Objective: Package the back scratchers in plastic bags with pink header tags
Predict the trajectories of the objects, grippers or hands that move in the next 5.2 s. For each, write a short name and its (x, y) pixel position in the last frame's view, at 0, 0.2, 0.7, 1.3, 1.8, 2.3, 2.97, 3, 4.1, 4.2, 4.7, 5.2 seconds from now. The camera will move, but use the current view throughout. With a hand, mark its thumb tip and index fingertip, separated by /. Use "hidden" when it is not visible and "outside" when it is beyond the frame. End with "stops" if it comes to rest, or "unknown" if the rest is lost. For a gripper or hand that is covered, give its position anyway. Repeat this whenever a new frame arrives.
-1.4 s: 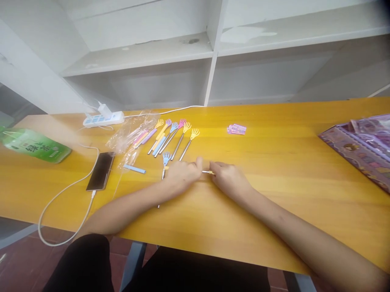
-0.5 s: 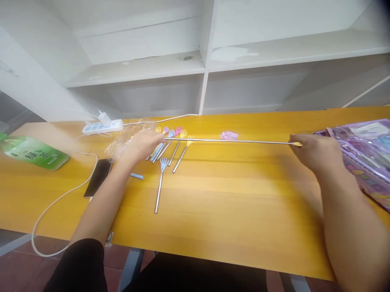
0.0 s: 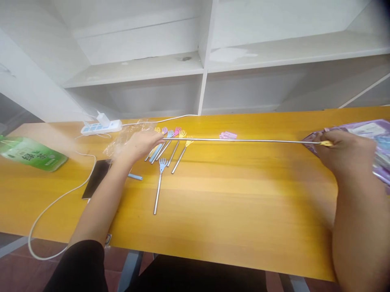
yellow telescopic back scratcher: (238, 140) (234, 140) (225, 143) (204, 165) (201, 176) (197, 175) (206, 164) (205, 165) (223, 152) (218, 148) (199, 194) (203, 177)
clear plastic bag: hidden hidden hidden hidden hidden hidden (122, 147) (121, 146) (203, 164) (203, 157) (213, 157) (211, 170)
left hand: (162, 141)/(159, 143) (162, 141)/(156, 142) (166, 144)/(163, 145) (193, 169)/(188, 169) (197, 179)/(192, 179) (201, 171)/(201, 175) (140, 166)/(128, 154) (138, 166)/(128, 156) (201, 161)/(194, 159) (200, 162)/(195, 157) (206, 179)/(207, 167) (208, 182)/(213, 182)

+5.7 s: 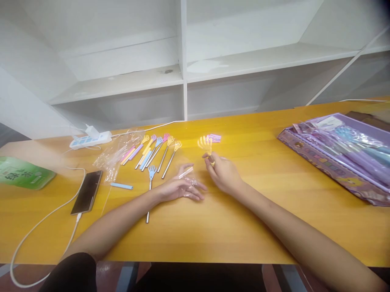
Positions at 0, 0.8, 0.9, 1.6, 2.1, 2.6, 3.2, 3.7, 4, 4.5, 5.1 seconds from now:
yellow telescopic back scratcher: (210, 158) (206, 164) (206, 164) (208, 165) (208, 165) (210, 162) (218, 160) (213, 163) stops
clear plastic bag: (190, 180) (185, 171) (190, 174) (171, 176) (183, 174) (175, 171) (175, 165) stops
left hand: (195, 184)/(200, 168) (190, 180)/(185, 154) (193, 186)/(190, 158) (191, 181)/(190, 163) (193, 182)/(191, 165) (192, 177)/(189, 163) (183, 165)/(180, 156) (187, 168)/(180, 157) (187, 169)/(180, 157) stops
right hand: (206, 161)/(204, 157) (196, 174)/(204, 177) (197, 174)/(206, 178) (195, 172)/(195, 172) (195, 171)/(201, 173) (199, 165)/(202, 166) (221, 163)/(222, 168) (216, 164)/(217, 167) (215, 165)/(218, 170) stops

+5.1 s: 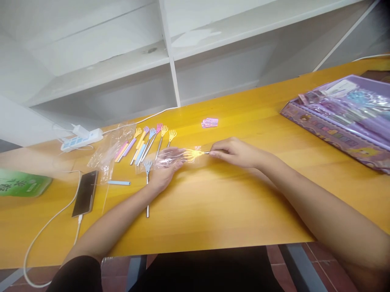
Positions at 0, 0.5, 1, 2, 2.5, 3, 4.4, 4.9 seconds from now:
yellow telescopic back scratcher: (208, 152) (208, 151) (208, 152) (199, 158) (193, 161) (185, 156) (168, 159) (170, 160)
clear plastic bag: (170, 160) (170, 159) (170, 158) (172, 159) (171, 160) (163, 153) (166, 158) (169, 160)
left hand: (183, 163)/(176, 150) (181, 162)/(177, 149) (182, 161)/(176, 149) (173, 152)/(184, 150) (188, 166)/(188, 161) (175, 155)/(173, 153) (195, 182)/(193, 178) (195, 184)/(191, 181)
right hand: (210, 154)/(216, 160) (211, 153)/(217, 159) (210, 153)/(217, 160) (201, 159)/(207, 166) (193, 164)/(198, 171) (206, 165)/(211, 171) (197, 171)/(193, 171) (200, 175)/(195, 171)

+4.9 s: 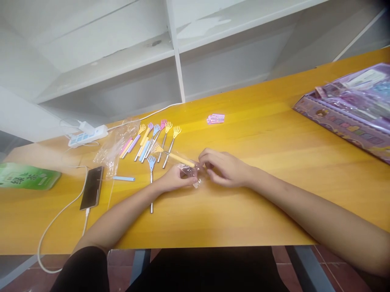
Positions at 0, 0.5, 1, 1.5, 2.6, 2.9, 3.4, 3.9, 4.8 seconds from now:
yellow telescopic back scratcher: (174, 157) (176, 153) (178, 150) (179, 149) (183, 152) (185, 155) (192, 163) (207, 194) (206, 197)
clear plastic bag: (174, 157) (174, 151) (174, 146) (174, 146) (177, 144) (181, 149) (190, 157) (206, 190) (205, 195)
left hand: (200, 181)/(196, 178) (185, 160)/(196, 164) (190, 160)/(194, 152) (193, 165)/(196, 159) (201, 178)/(200, 168) (201, 178)/(198, 175) (201, 192)/(199, 186) (182, 155)/(179, 150) (188, 159)/(189, 151)
right hand: (205, 172)/(200, 169) (200, 170)/(193, 168) (202, 174)/(198, 176) (197, 169)/(199, 169) (195, 170)/(206, 175) (196, 174)/(198, 182) (198, 175)/(206, 184) (198, 182)/(201, 178) (198, 188)/(198, 182)

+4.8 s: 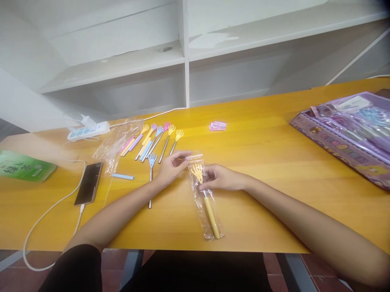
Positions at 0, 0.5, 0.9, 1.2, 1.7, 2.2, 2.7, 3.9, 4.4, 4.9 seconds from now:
yellow telescopic back scratcher: (206, 200) (206, 203) (210, 209) (211, 215) (215, 226) (214, 225) (207, 213) (211, 217) stops
clear plastic bag: (205, 198) (205, 199) (209, 207) (209, 212) (212, 220) (211, 218) (206, 208) (210, 214) stops
pink header tag: hidden hidden hidden hidden hidden hidden (221, 125) (204, 153) (200, 156) (200, 158)
left hand: (190, 161)/(192, 154) (188, 157)/(187, 159) (193, 162)/(192, 163) (193, 162)/(191, 165) (193, 164)/(191, 162) (192, 171)/(202, 162) (193, 165)/(195, 155) (185, 158)/(198, 155) (179, 156)/(197, 155) (180, 156)/(197, 154)
right hand: (199, 190)/(199, 185) (197, 185)/(195, 180) (197, 167)/(196, 155) (197, 171)/(194, 169) (198, 163)/(200, 166) (211, 140)/(211, 143) (219, 126)/(223, 123) (210, 153)/(212, 146) (207, 157)/(204, 153) (207, 159)/(200, 153)

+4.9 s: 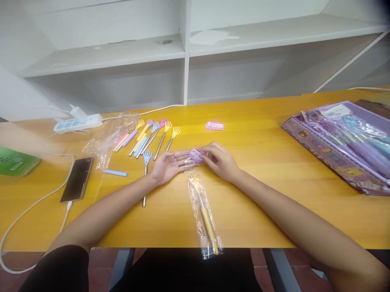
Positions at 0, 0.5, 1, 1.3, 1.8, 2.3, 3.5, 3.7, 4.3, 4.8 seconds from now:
yellow telescopic back scratcher: (205, 214) (204, 213) (205, 215) (204, 213) (204, 213) (203, 230) (202, 216) (201, 214) (201, 215) (203, 222)
clear plastic bag: (204, 210) (203, 209) (204, 211) (204, 209) (204, 209) (202, 225) (201, 212) (200, 210) (200, 210) (202, 218)
pink header tag: (196, 156) (193, 162) (193, 164) (193, 164) (193, 165) (191, 176) (194, 166) (194, 165) (194, 164) (197, 168)
left hand: (176, 153)/(193, 152) (175, 154)/(193, 153) (177, 155)/(194, 154) (176, 155)/(194, 152) (176, 155)/(193, 150) (177, 154)/(190, 147) (192, 166)/(193, 160) (191, 163)/(192, 158) (189, 164)/(193, 164) (193, 172)/(191, 170)
right hand: (202, 157)/(196, 151) (200, 161)/(193, 156) (200, 163)/(192, 158) (201, 163)/(193, 158) (201, 164)/(193, 158) (196, 170)/(192, 168) (199, 159)/(196, 160) (199, 160)/(196, 161) (204, 159)/(207, 161) (194, 173)/(191, 160)

